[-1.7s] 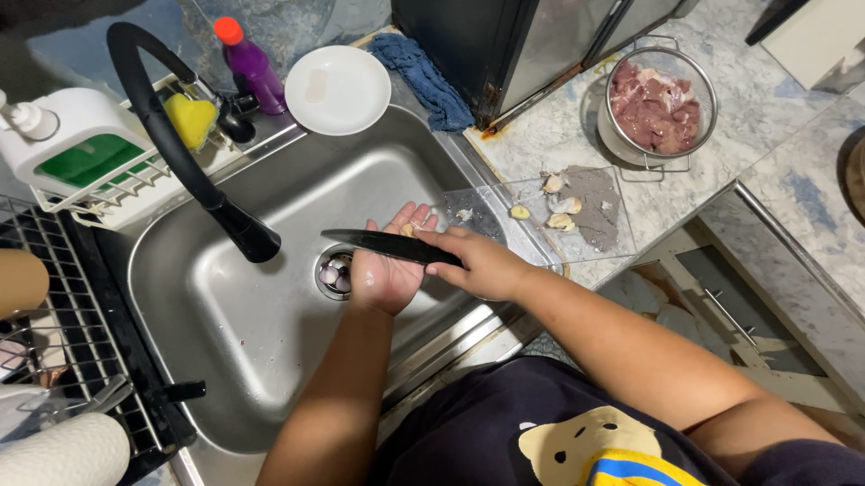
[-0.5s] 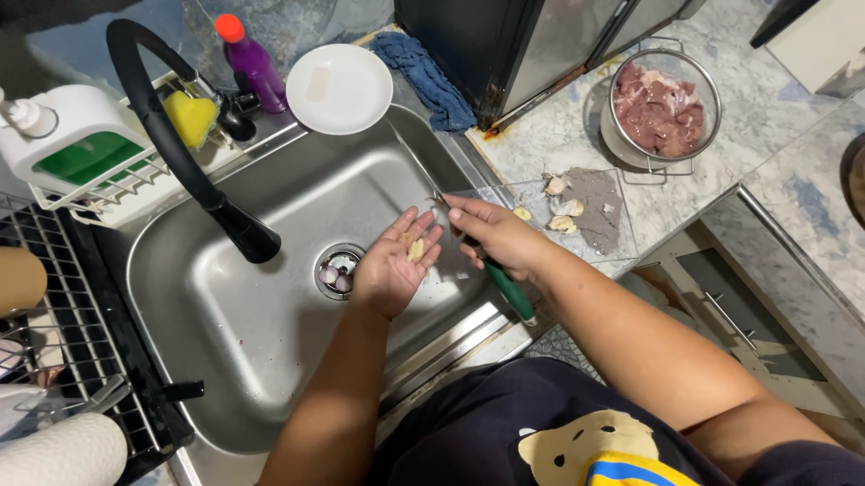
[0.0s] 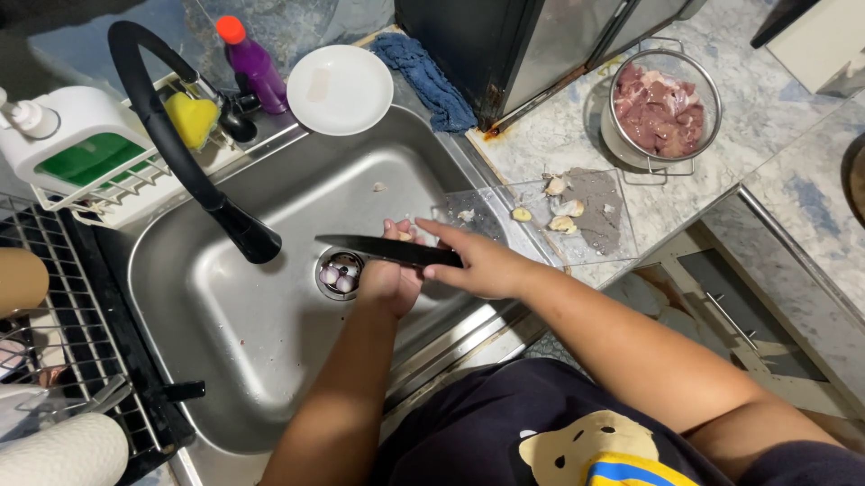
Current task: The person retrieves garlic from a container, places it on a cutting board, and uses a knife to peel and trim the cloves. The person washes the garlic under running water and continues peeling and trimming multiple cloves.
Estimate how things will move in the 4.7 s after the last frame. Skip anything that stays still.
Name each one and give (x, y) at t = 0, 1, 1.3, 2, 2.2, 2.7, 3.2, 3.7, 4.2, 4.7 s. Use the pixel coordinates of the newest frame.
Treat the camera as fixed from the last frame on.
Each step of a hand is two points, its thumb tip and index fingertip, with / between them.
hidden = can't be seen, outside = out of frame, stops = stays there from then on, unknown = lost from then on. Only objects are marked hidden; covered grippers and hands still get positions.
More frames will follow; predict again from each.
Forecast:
green-handled kitchen knife: (430, 257) (444, 250) (442, 250) (444, 241) (443, 240) (442, 237) (443, 240) (448, 238) (445, 242) (450, 246)
garlic clove: (404, 238) (408, 243) (408, 242) (410, 245) (413, 237) (413, 237) (411, 223) (414, 219) (418, 220) (424, 224)
left hand: (383, 227)/(406, 225) (387, 218)/(406, 228) (388, 219)/(403, 225) (408, 228)/(407, 217) (413, 231)/(406, 220) (406, 229)/(399, 214) (415, 228)/(409, 216) (410, 224)/(407, 212) (409, 227)/(406, 219) (419, 228)/(423, 214)
right hand: (426, 275)/(416, 218) (441, 241)/(421, 251) (437, 243)/(416, 247) (439, 244)/(420, 222) (438, 244)/(419, 224) (437, 235)/(422, 216) (440, 239)/(421, 218) (444, 230)/(423, 219) (437, 230)/(421, 216) (445, 228)/(428, 223)

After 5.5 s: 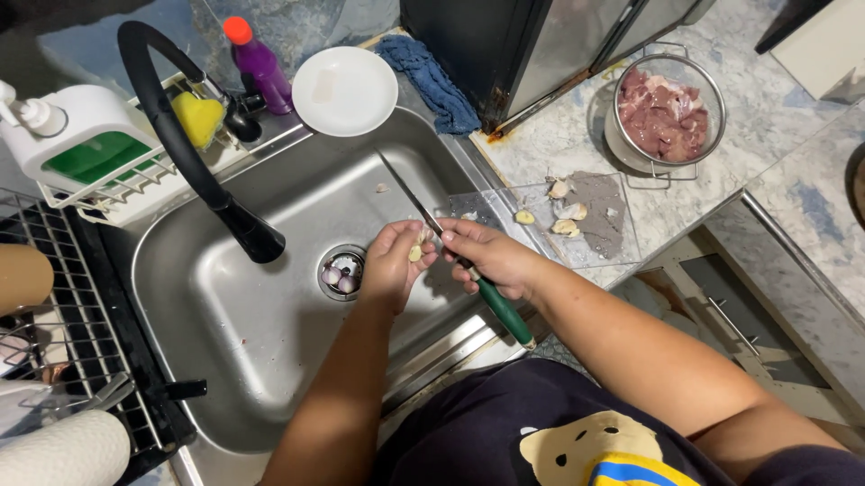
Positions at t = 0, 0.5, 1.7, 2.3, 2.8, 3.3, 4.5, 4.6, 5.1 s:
green-handled kitchen knife: (454, 250) (460, 238) (448, 244) (459, 242) (627, 219) (577, 218) (528, 231) (528, 228) (536, 228)
garlic clove: (418, 247) (405, 244) (401, 245) (391, 252) (459, 235) (533, 216) hidden hidden hidden
garlic clove: (565, 227) (565, 227) (565, 227) (565, 227) (565, 227) (565, 227) (503, 205) stops
left hand: (413, 231)/(418, 224) (389, 228)/(404, 221) (376, 233)/(397, 218) (385, 235)/(390, 218) (541, 231)/(559, 223) (536, 229)/(536, 204) (491, 201)/(502, 202) stops
right hand: (445, 236)/(428, 228) (448, 228)/(438, 213) (424, 248)/(430, 249) (436, 252)/(439, 243) (593, 224)/(595, 217) (564, 227)/(568, 211) (529, 244)/(520, 202) stops

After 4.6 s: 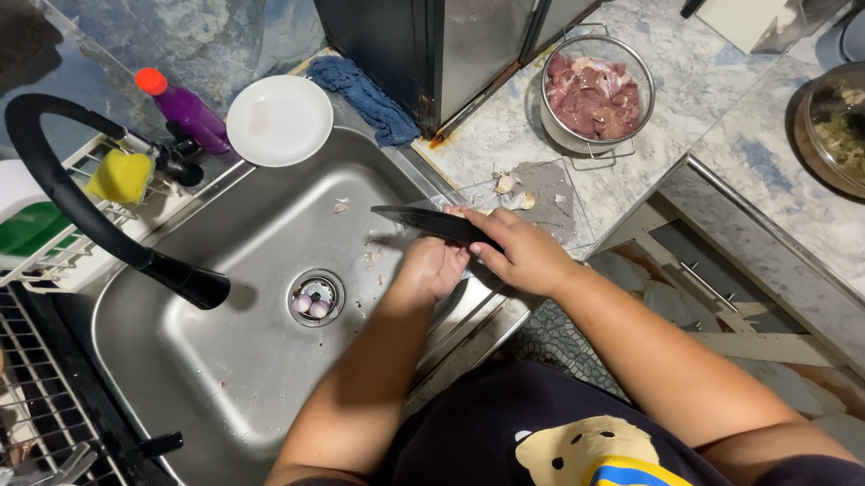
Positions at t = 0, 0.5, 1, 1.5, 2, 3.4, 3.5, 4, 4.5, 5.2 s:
green-handled kitchen knife: (474, 235) (482, 234) (481, 227) (487, 228) (498, 237) (500, 236) (500, 236) (492, 237) (484, 241) (484, 233)
garlic clove: (456, 211) (461, 209) (464, 212) (468, 215) (471, 218) (477, 217) (473, 211) (472, 209) (465, 210) (462, 202)
left hand: (444, 210)/(456, 210) (449, 208)/(459, 208) (455, 211)/(465, 207) (458, 210)/(463, 203) (470, 220)/(472, 214) (468, 210)/(471, 199) (475, 214)/(473, 200) (465, 217)/(470, 206) (455, 213)/(467, 217) (458, 215)/(461, 210)
right hand: (476, 251)/(462, 209) (480, 250)/(465, 205) (473, 241)/(471, 202) (484, 242)/(475, 203) (500, 238)/(481, 224) (498, 230)/(481, 214) (499, 228)/(480, 215) (494, 247)/(488, 206) (485, 257)/(475, 210) (475, 248)/(475, 209)

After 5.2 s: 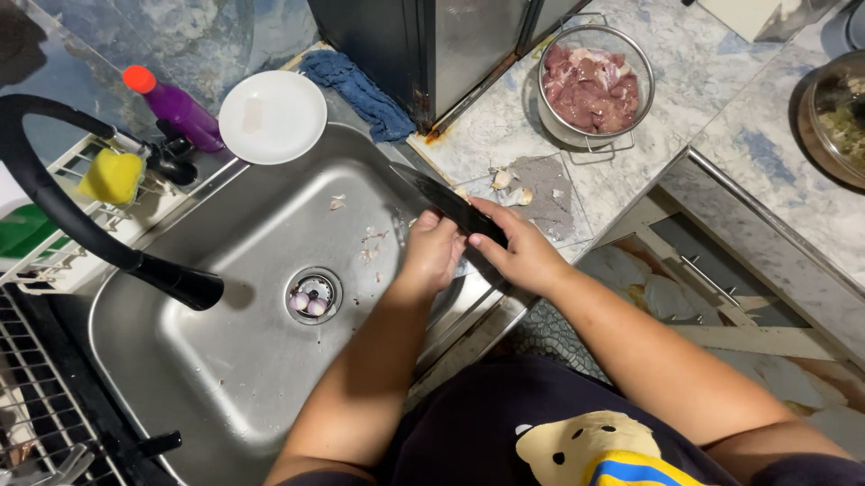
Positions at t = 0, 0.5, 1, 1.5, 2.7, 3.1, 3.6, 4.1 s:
green-handled kitchen knife: (482, 227) (496, 238) (499, 237) (500, 233) (520, 228) stops
garlic clove: (461, 194) (468, 204) (472, 214) (479, 215) (495, 214) stops
left hand: (458, 208)/(461, 202) (462, 211)/(468, 205) (474, 218)/(473, 205) (471, 210)/(472, 205) (468, 205)/(473, 192) (486, 208)/(485, 202) (479, 216)/(481, 211) (479, 220)/(481, 216)
right hand: (474, 242)/(473, 202) (492, 221)/(480, 210) (497, 220)/(478, 207) (497, 221)/(479, 204) (521, 218)/(505, 202) (516, 218)/(497, 203) (519, 214)/(502, 220) (518, 216)/(496, 215)

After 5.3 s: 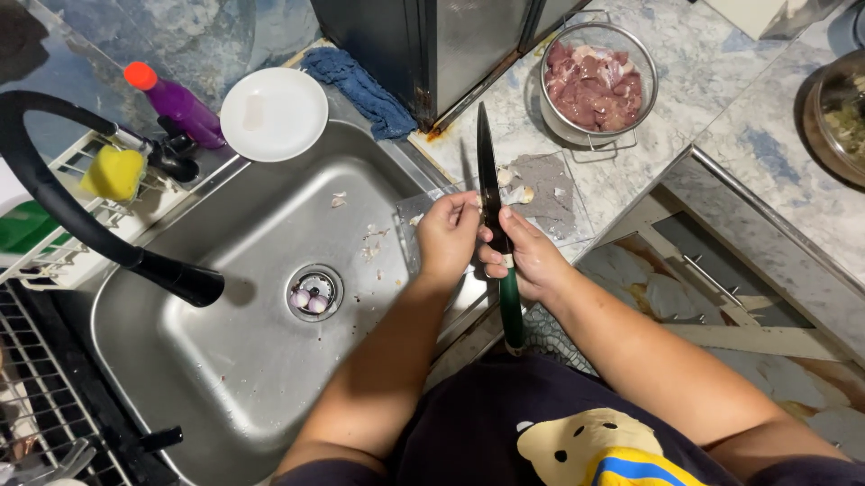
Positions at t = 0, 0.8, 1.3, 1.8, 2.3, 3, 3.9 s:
green-handled kitchen knife: (499, 235) (504, 229) (516, 227) (514, 220) (471, 225) (352, 266) (365, 241)
garlic clove: (478, 203) (469, 217) stops
garlic clove: hidden (484, 217) (478, 211) (471, 214) (381, 207) (315, 240) hidden
left hand: (475, 202)/(478, 196) (450, 200)/(453, 198) (464, 205)/(470, 194) (468, 213)/(474, 196) (385, 215)/(384, 210) (320, 234)/(328, 231) (346, 213)/(358, 208)
right hand: (505, 206)/(484, 210) (505, 213)/(485, 207) (521, 199)/(494, 208) (518, 196)/(496, 207) (461, 200)/(451, 209) (357, 284)/(326, 238) (374, 262)/(352, 216)

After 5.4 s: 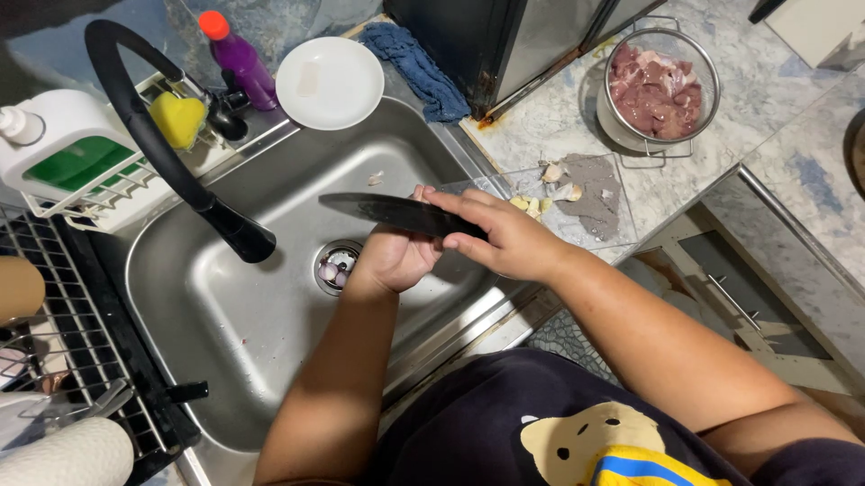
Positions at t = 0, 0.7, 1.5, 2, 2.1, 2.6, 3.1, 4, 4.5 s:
green-handled kitchen knife: (435, 221) (444, 217) (475, 217) (477, 213) (470, 213) (477, 215) (472, 210) (464, 249) (618, 199)
garlic clove: hidden hidden (444, 194) (445, 193) (443, 191) (439, 190) (411, 201) (499, 205) (547, 207)
left hand: (415, 190)/(431, 193) (419, 190)/(435, 191) (431, 186)/(438, 182) (434, 193)/(431, 188) (434, 193)/(431, 187) (429, 193)/(428, 180) (400, 189)/(415, 186) (392, 229)/(391, 217) (534, 217)/(541, 208)
right hand: (449, 247)/(429, 195) (451, 242)/(439, 189) (474, 193)/(449, 182) (475, 192)/(448, 178) (469, 196)/(440, 185) (476, 182)/(453, 198) (465, 183)/(443, 186) (451, 259)/(442, 246) (599, 198)/(594, 196)

